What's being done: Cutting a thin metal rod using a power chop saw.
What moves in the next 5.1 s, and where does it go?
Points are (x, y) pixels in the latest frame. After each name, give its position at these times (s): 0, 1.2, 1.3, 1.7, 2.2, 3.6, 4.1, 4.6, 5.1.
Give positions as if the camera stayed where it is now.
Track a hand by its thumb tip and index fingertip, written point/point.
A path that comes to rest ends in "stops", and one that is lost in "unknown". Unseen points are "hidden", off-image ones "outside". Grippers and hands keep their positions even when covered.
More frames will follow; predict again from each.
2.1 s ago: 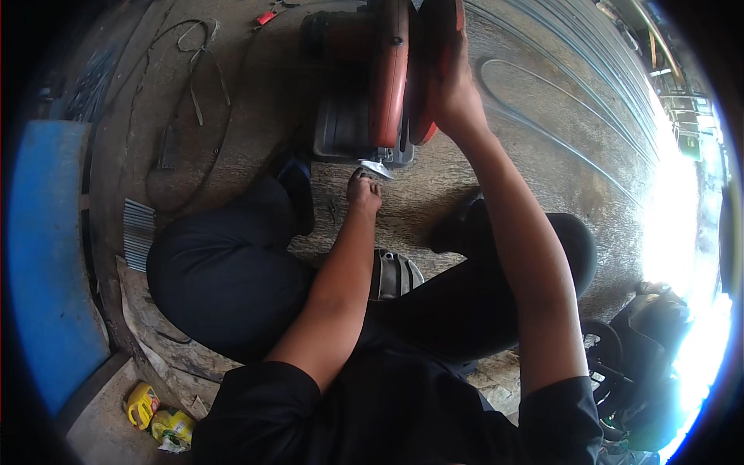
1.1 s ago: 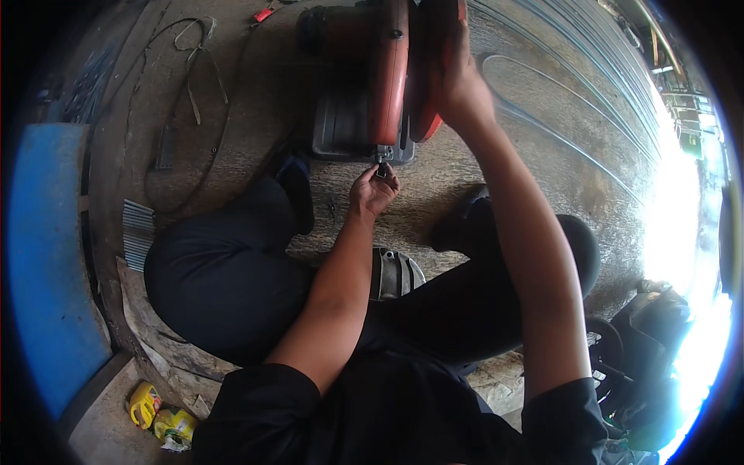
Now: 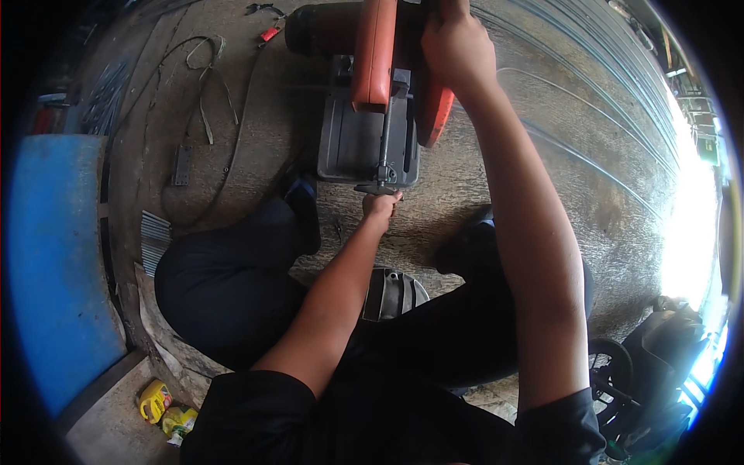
left hand: (399, 193)/(395, 195) (355, 185)/(368, 180) (354, 183)/(367, 180) (353, 181)/(362, 184) (358, 186)/(368, 186) (374, 186)/(375, 187) (386, 190)/(372, 187) stops
right hand: (447, 14)/outside (434, 18)/outside (435, 19)/outside (439, 20)/outside (411, 183)/(408, 191) (404, 193)/(387, 195) (403, 184)/(397, 187) (395, 188)/(409, 180) (401, 184)/(408, 181)

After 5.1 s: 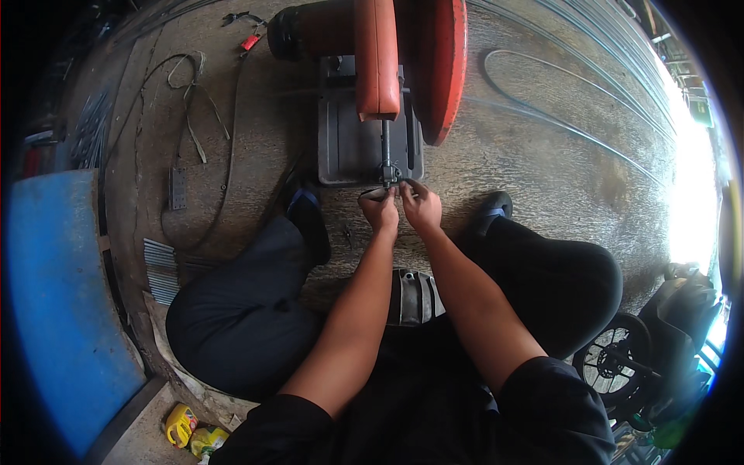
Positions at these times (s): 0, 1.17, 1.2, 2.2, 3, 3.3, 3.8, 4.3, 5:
left hand: (392, 186)/(376, 190) (393, 188)/(376, 191) (393, 188)/(376, 191) (394, 194)/(381, 188) (394, 193)/(374, 186) (393, 194)/(371, 187) (392, 196)/(369, 192) (369, 187)/(358, 195) (398, 36)/(368, 43)
right hand: (406, 182)/(413, 177) (410, 178)/(411, 174) (409, 179)/(410, 175) (414, 188)/(408, 193) (430, 186)/(421, 191) (428, 183)/(421, 191) (429, 183)/(422, 190) (432, 181)/(423, 186) (403, 188)/(381, 186)

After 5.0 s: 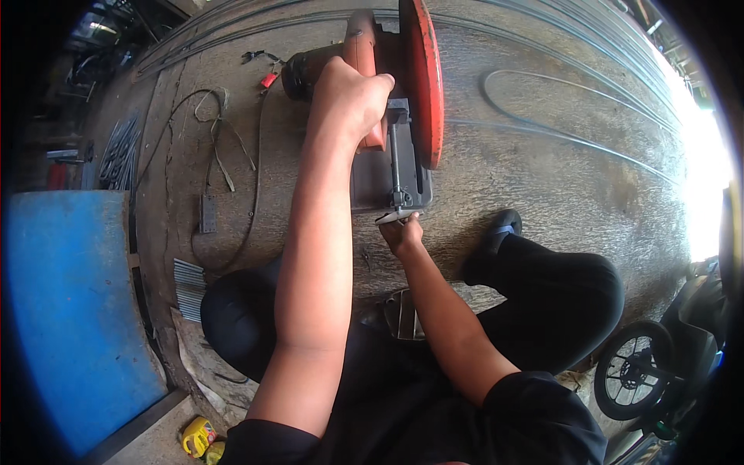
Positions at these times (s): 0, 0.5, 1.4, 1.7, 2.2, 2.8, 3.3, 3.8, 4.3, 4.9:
red chop saw: (374, 84) (371, 71) (369, 64) (371, 57) (372, 58) (370, 67) (374, 81) (373, 88) stops
left hand: (385, 78)/(364, 85) (382, 65)/(374, 68) (385, 24)/(376, 19) (389, 26)/(378, 25) (389, 35)/(371, 30) (384, 58)/(372, 59) (386, 89)/(375, 88) (386, 105)/(378, 104) (388, 117)/(377, 113) (395, 123)/(385, 122)
right hand: (416, 212)/(396, 211) (421, 62)/(442, 43) (414, 205)/(400, 205) (431, 198)/(430, 202) (414, 25)/outside (415, 44)/(441, 4) (418, 66)/(444, 28) (417, 80)/(448, 47) (419, 88)/(447, 57) (420, 89)/(449, 59)

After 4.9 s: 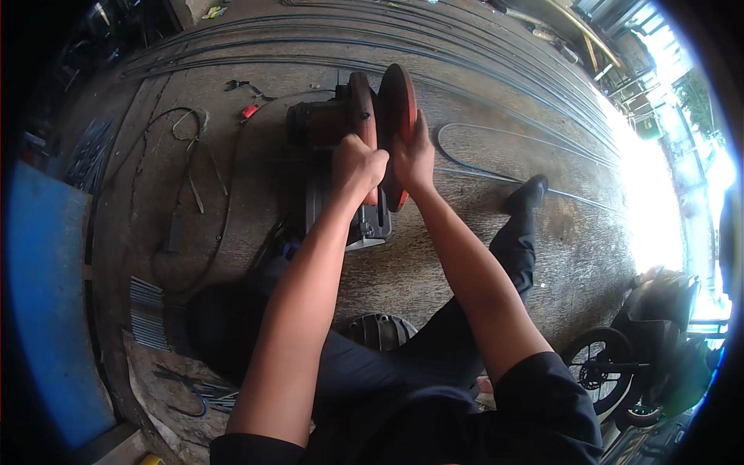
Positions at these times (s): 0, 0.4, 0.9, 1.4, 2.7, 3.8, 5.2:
red chop saw: (365, 130) (364, 133) (362, 136) (360, 141) stops
left hand: (379, 157)/(368, 156) (377, 157)/(364, 161) (375, 161)/(358, 158) (374, 164)/(357, 162) (371, 179)/(358, 173) (377, 183)/(363, 177) (375, 185)/(360, 174)
right hand: (398, 133)/(422, 111) (397, 138)/(420, 114) (395, 139)/(418, 115) (394, 146)/(418, 121) (393, 158)/(414, 134) stops

